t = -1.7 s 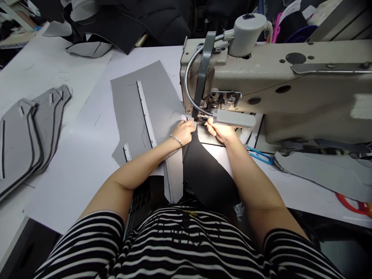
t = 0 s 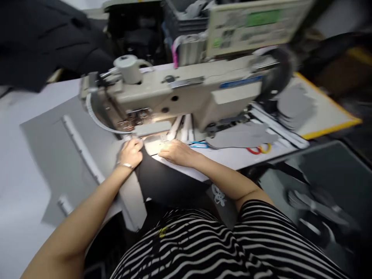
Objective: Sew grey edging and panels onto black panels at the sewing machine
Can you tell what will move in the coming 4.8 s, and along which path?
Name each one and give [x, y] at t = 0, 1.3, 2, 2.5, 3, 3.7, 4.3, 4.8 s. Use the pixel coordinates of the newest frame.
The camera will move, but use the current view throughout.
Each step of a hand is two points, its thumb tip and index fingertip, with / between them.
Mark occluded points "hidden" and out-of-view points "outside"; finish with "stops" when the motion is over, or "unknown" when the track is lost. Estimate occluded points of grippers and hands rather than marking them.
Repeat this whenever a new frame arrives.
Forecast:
large grey panel with black reverse: [73, 155] [84, 156] [81, 152] [81, 152] [85, 152] [86, 151] stops
curved black fabric panel: [166, 182] [165, 183] [175, 197] [179, 183] [160, 186] [159, 191] [157, 188] [156, 188]
long white edging strip: [278, 126] [298, 141] [187, 196] [195, 172] [175, 201] [144, 158] [144, 150] [145, 148]
left hand: [139, 150]/[144, 145] [141, 154]/[144, 147] [168, 166]/[169, 176] [180, 171]/[171, 165] [149, 151]/[145, 150] [139, 157]/[138, 161] [140, 154]/[143, 159] [141, 154]/[143, 159]
right hand: [164, 154]/[162, 155] [307, 136]/[302, 137] [179, 166]/[172, 160] [169, 152]/[165, 154] [145, 165]/[144, 169] [147, 161]/[149, 165] [143, 159]/[142, 162] [143, 158]/[141, 160]

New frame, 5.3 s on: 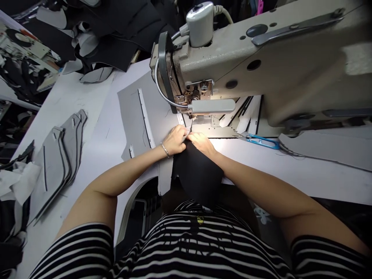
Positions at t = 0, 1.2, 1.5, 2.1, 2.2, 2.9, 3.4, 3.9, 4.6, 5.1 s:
large grey panel with black reverse: [146, 120] [146, 119] [144, 116] [147, 118] [147, 118] [149, 118] [149, 116] [143, 117] [143, 114] [143, 106]
curved black fabric panel: [199, 172] [201, 166] [201, 164] [204, 160] [203, 159] [195, 170] [194, 171] [193, 169] [176, 168] [176, 166]
long white edging strip: [205, 206] [206, 200] [205, 202] [188, 189] [188, 190] [185, 193] [186, 194] [185, 186] hidden hidden
left hand: [182, 142]/[188, 137] [181, 133]/[187, 134] [182, 132]/[188, 133] [183, 169]/[176, 171] [186, 185]/[177, 185] [171, 158]/[171, 157] [162, 138]/[170, 140] [169, 138]/[177, 141] [173, 141]/[177, 141] [183, 119]/[178, 123]
right hand: [187, 141]/[186, 141] [188, 138]/[191, 140] [188, 138]/[189, 139] [190, 133]/[187, 133] [190, 135]/[187, 132] [193, 152]/[182, 148] [194, 151]/[183, 149] [189, 150]/[180, 147] [178, 153]/[170, 151] [182, 154]/[170, 151]

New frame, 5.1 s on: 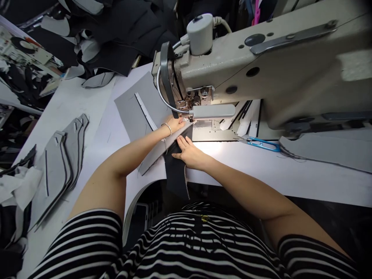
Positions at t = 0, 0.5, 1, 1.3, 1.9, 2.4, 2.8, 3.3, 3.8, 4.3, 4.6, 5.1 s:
large grey panel with black reverse: [144, 110] [144, 112] [145, 115] [145, 118] [145, 127] [144, 128] [147, 121] [148, 128] [147, 130] [143, 127] [143, 123] [147, 119]
curved black fabric panel: [177, 169] [177, 167] [177, 170] [178, 171] [178, 172] [181, 170] [177, 160] [178, 166] [183, 162] [182, 159] [183, 155] [189, 139]
left hand: [184, 122]/[179, 126] [187, 121]/[187, 124] [184, 135]/[181, 131] [177, 133]/[180, 133] [183, 139]/[187, 137] [186, 135]/[188, 133] [169, 145]/[175, 146] [179, 151]/[184, 152] [183, 152]/[187, 151] [185, 142]/[189, 141] [187, 134]/[189, 135] [180, 147]/[183, 140]
right hand: [183, 158]/[171, 154] [184, 158]/[172, 154] [181, 157]/[171, 154] [183, 157]/[172, 155] [182, 157]/[176, 159] [186, 152]/[181, 153] [176, 168]/[173, 159] [179, 169]/[178, 167] [182, 170]/[182, 172] [185, 156]/[185, 162] [186, 148]/[185, 153] [188, 153]/[186, 156]

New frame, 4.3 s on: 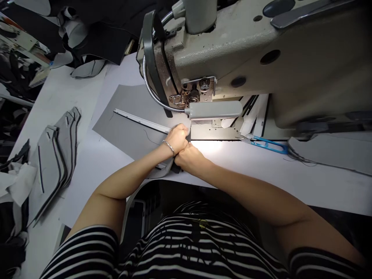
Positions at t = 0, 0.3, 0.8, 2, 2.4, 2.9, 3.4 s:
large grey panel with black reverse: [137, 124] [136, 120] [140, 116] [134, 104] [135, 101] [132, 96] [131, 96]
curved black fabric panel: [179, 159] [180, 155] [186, 137] hidden hidden hidden hidden
left hand: [183, 140]/[187, 140] [184, 132]/[187, 132] [177, 146]/[181, 138] [183, 128]/[189, 130] [179, 130]/[185, 130] [185, 121]/[188, 124] [184, 118]/[186, 124]
right hand: [182, 157]/[182, 162] [183, 147]/[183, 152] [185, 153]/[184, 156] [186, 135]/[184, 135] [188, 138]/[186, 134] [188, 134]/[187, 134] [187, 134]/[187, 136]

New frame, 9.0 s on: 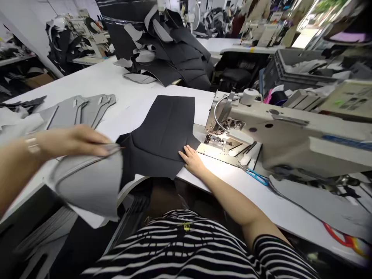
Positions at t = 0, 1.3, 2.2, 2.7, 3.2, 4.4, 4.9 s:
large grey panel with black reverse: [166, 136] [173, 121] [174, 120] [175, 118] [175, 121] [174, 122] [172, 124]
curved black fabric panel: [126, 159] [135, 144] [135, 145] [134, 147] [137, 153] [139, 154] [139, 156]
small curved grey panel: [90, 178] [170, 153] [170, 151] [170, 152] [177, 155] stops
left hand: [124, 151]/[123, 154] [191, 147]/[192, 149] [194, 147]/[196, 148] [195, 147]/[196, 149] [202, 146]/[202, 149] [202, 146]/[205, 145] unknown

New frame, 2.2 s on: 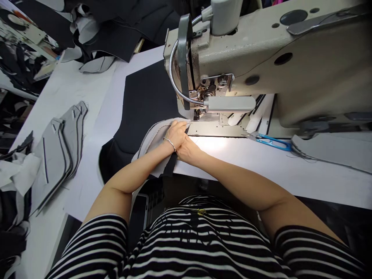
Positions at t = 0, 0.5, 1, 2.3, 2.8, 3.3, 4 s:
large grey panel with black reverse: [145, 107] [146, 104] [147, 108] [146, 110] [143, 115] [142, 115] [140, 118]
curved black fabric panel: [110, 159] [111, 161] [118, 166] [120, 167] [119, 170] stops
small curved grey panel: [158, 146] [159, 146] [168, 146] stops
left hand: [184, 130]/[188, 129] [185, 129]/[189, 130] [193, 124]/[195, 128] [194, 124]/[196, 121] unknown

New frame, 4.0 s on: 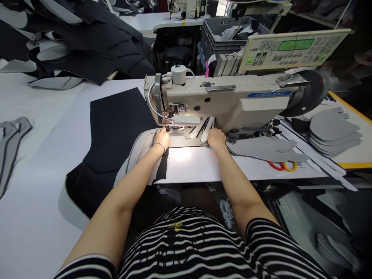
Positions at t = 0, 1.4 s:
large grey panel with black reverse: [113, 132] [120, 124]
curved black fabric panel: [80, 188] [87, 174]
small curved grey panel: [141, 155] [147, 161]

